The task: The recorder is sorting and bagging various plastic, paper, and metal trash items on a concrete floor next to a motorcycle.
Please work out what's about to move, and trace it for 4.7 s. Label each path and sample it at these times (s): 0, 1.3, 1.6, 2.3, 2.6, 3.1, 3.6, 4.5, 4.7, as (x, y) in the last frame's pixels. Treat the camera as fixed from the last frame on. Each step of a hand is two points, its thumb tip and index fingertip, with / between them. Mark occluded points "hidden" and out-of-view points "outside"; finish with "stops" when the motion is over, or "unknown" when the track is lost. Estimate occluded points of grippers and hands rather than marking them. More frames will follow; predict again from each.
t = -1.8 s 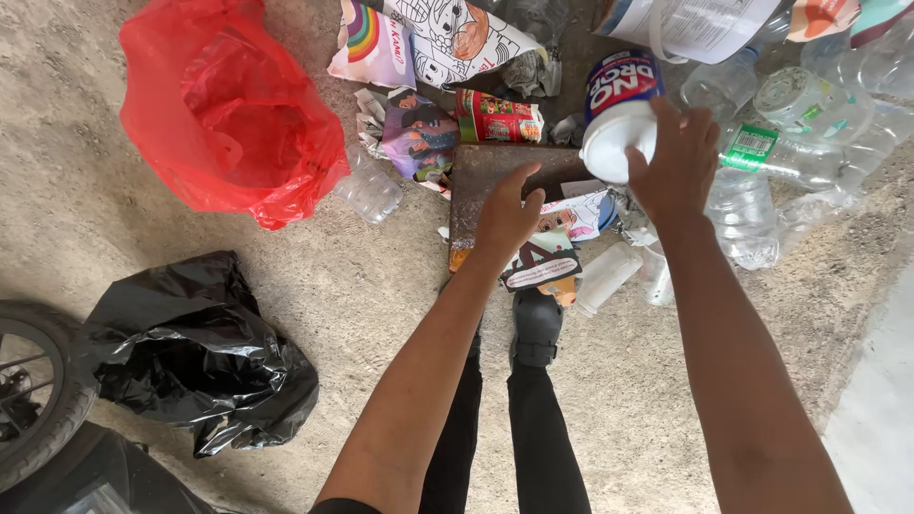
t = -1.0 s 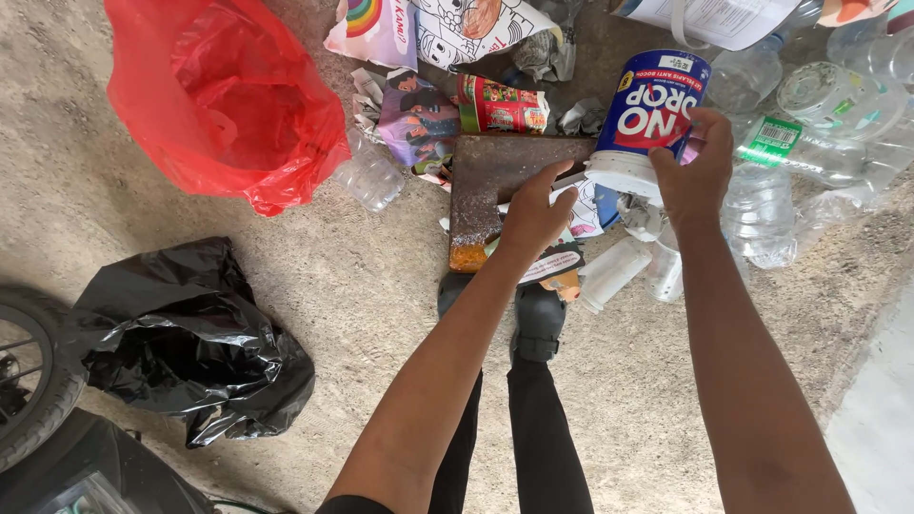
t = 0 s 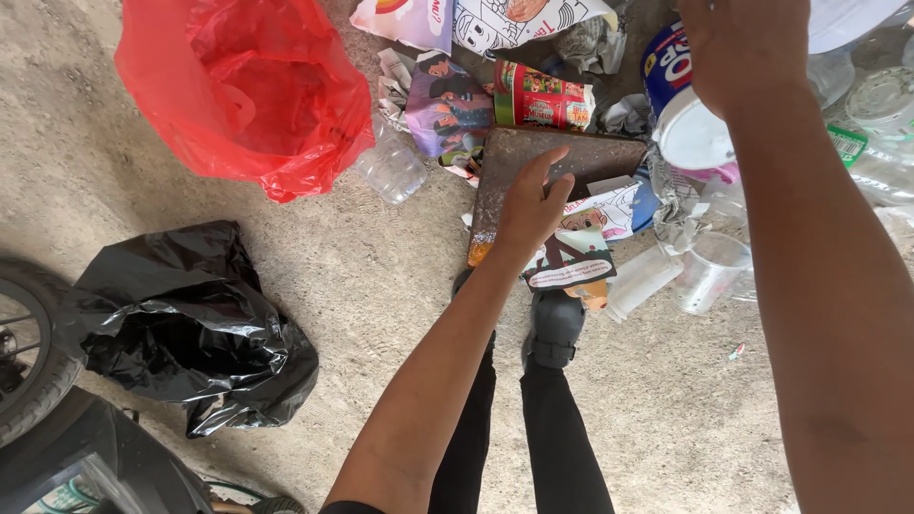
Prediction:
white metal paint can: (845, 20) hidden hidden outside (707, 25) (657, 92) (641, 94) (651, 188) (647, 191)
left hand: (569, 178)/(565, 148) (672, 80)/(668, 39) (666, 84)/(662, 42) (570, 109)/(564, 74) (625, 112)/(572, 72) (588, 163)/(541, 103) (577, 160)/(536, 88) (416, 203)/(395, 176) (316, 166)/(281, 125)

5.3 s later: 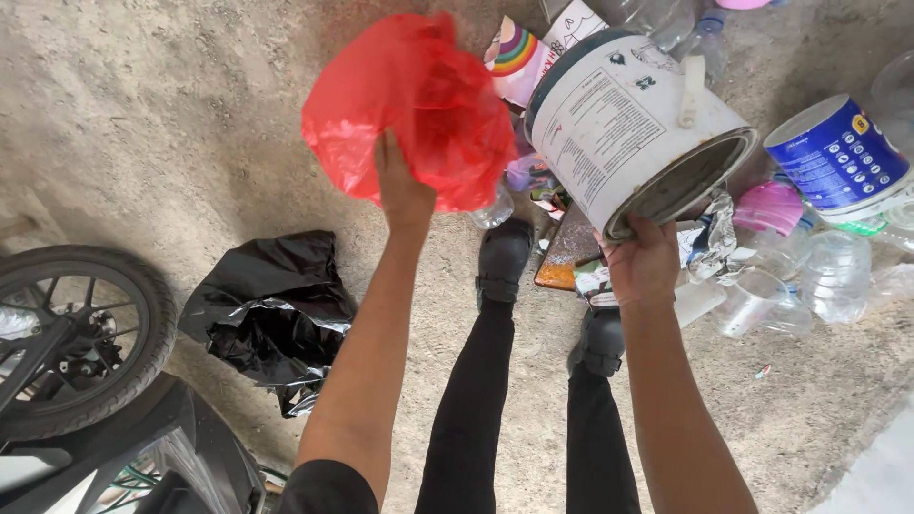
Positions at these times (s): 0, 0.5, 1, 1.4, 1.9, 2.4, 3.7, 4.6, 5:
white metal paint can: (637, 136) (620, 137) (616, 157) (625, 171) (506, 170) (447, 146) (415, 100) stops
red plastic bag: (410, 111) (439, 116) (464, 55) (461, 81) (428, 110) (435, 131) (417, 107) (418, 68) (418, 68)
left hand: (412, 183)/(387, 128) (402, 200)/(354, 167) (446, 112)/(451, 72) (420, 92)/(424, 94) (410, 188)/(406, 188) (390, 213)/(388, 199) (428, 217)/(430, 209) (608, 180)/(611, 171) (691, 174)/(682, 161)
right hand: (637, 217)/(647, 189) (631, 217)/(649, 186) (628, 232)/(642, 206) (636, 244)/(648, 215) (540, 220)/(548, 192) (472, 191)/(480, 173) (559, 182)/(566, 143) (771, 181)/(797, 151) (847, 189)/(890, 159)

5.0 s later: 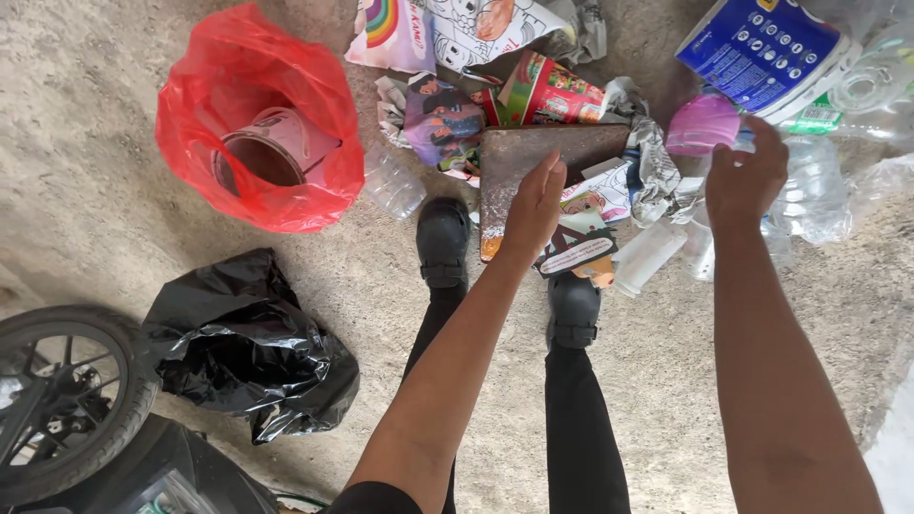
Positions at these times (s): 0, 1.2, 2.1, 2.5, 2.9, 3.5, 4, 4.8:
blue No Drop paint tub: (764, 53) (748, 48) (720, 27) (716, 24) (718, 51) (547, 62) (380, 103) (273, 154)
left hand: (559, 170)/(556, 154) (704, 20)/outside (711, 39)/outside (681, 63)/(684, 8) (591, 94)/(580, 48) (297, 172)/(277, 135) (284, 215)/(214, 181) (262, 235)/(196, 208)
right hand: (720, 150)/(751, 115) (776, 90)/(808, 82) (782, 21)/(845, 10) (709, 45)/outside (698, 104)/(819, 57) (538, 135)/(627, 73) (372, 171)/(421, 85) (279, 226)/(286, 153)

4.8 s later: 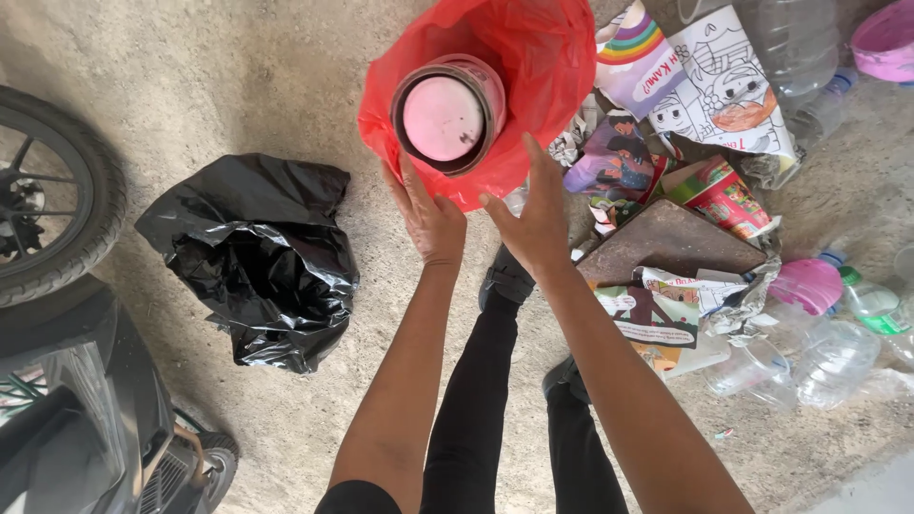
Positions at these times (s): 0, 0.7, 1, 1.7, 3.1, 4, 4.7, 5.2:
red plastic bag: (478, 97) (490, 106) (490, 106) (490, 106) (490, 106) (490, 106) (490, 106) (445, 183)
rusty metal tray: (664, 253) (664, 253) (664, 253) (743, 243) (895, 218) (767, 195) (648, 174) (515, 174)
left hand: (436, 197)/(400, 149) (546, 188)/(530, 146) (626, 227)/(636, 190) (669, 256)/(660, 216) (681, 225)/(677, 179) (582, 172)/(578, 135) (412, 206)/(388, 177) (391, 216)/(370, 174)
right hand: (482, 199)/(530, 135) (616, 205)/(663, 160) (686, 231)/(726, 196) (750, 237)/(774, 190) (912, 239)/outside (884, 230)/(879, 233) (765, 220)/(760, 212) (607, 205)/(618, 209)

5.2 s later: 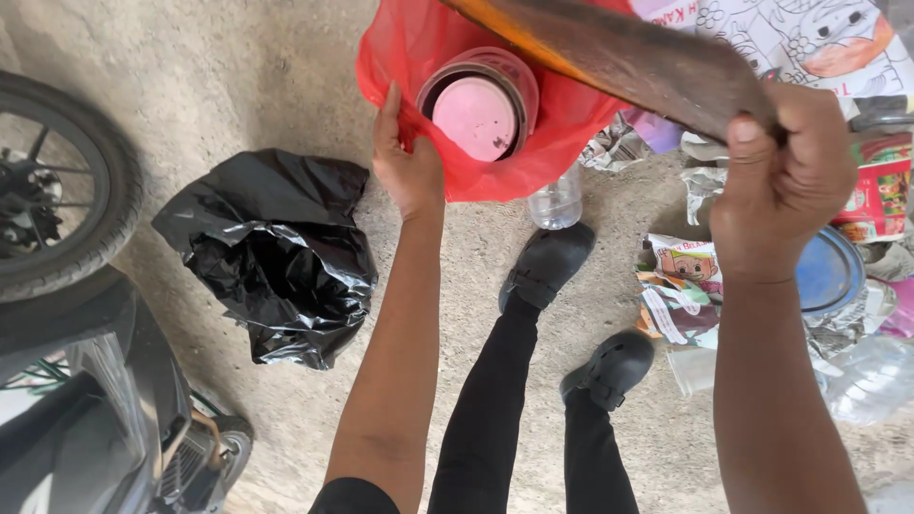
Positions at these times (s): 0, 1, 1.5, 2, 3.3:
red plastic bag: (486, 103) (436, 68) (457, 64) (459, 65) (459, 35)
rusty metal tray: (628, 60) (388, 63) (411, 72) (411, 72) outside
left hand: (413, 142)/(393, 84) (343, 116)/(315, 95) (367, 135)/(346, 113) (351, 126)/(322, 93) (389, 126)/(395, 116)
right hand: (742, 113)/(746, 122) (450, 80)/(451, 56) (553, 24)/outside (579, 0)/(572, 3) (587, 14)/(601, 3)

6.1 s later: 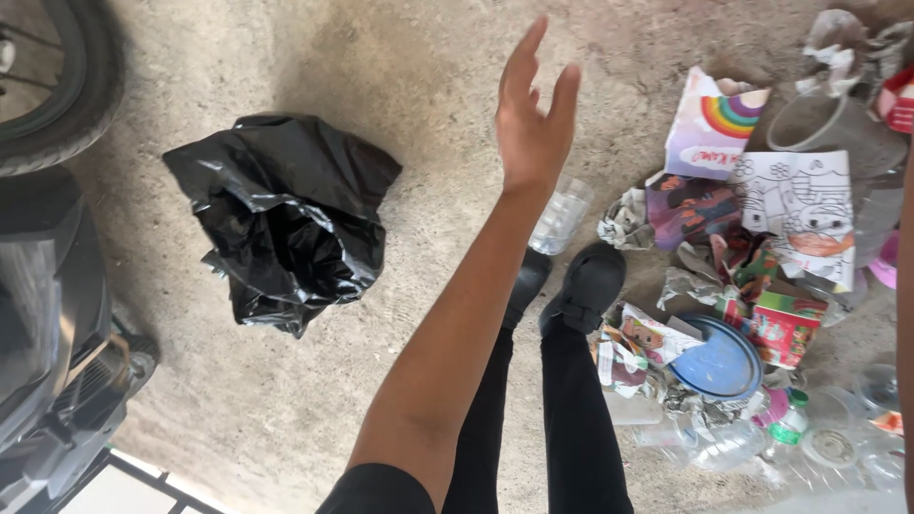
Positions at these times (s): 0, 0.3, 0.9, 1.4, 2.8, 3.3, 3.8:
black plastic bag: (286, 214) (286, 214) (181, 275) (199, 273) (282, 213) (323, 216) (311, 228)
left hand: (576, 71)/(537, 28) (432, 184)/(406, 159) (339, 243)/(311, 232) (426, 257)/(403, 222) (335, 134)/(342, 127) (429, 227)/(418, 194) (373, 228)/(366, 209)

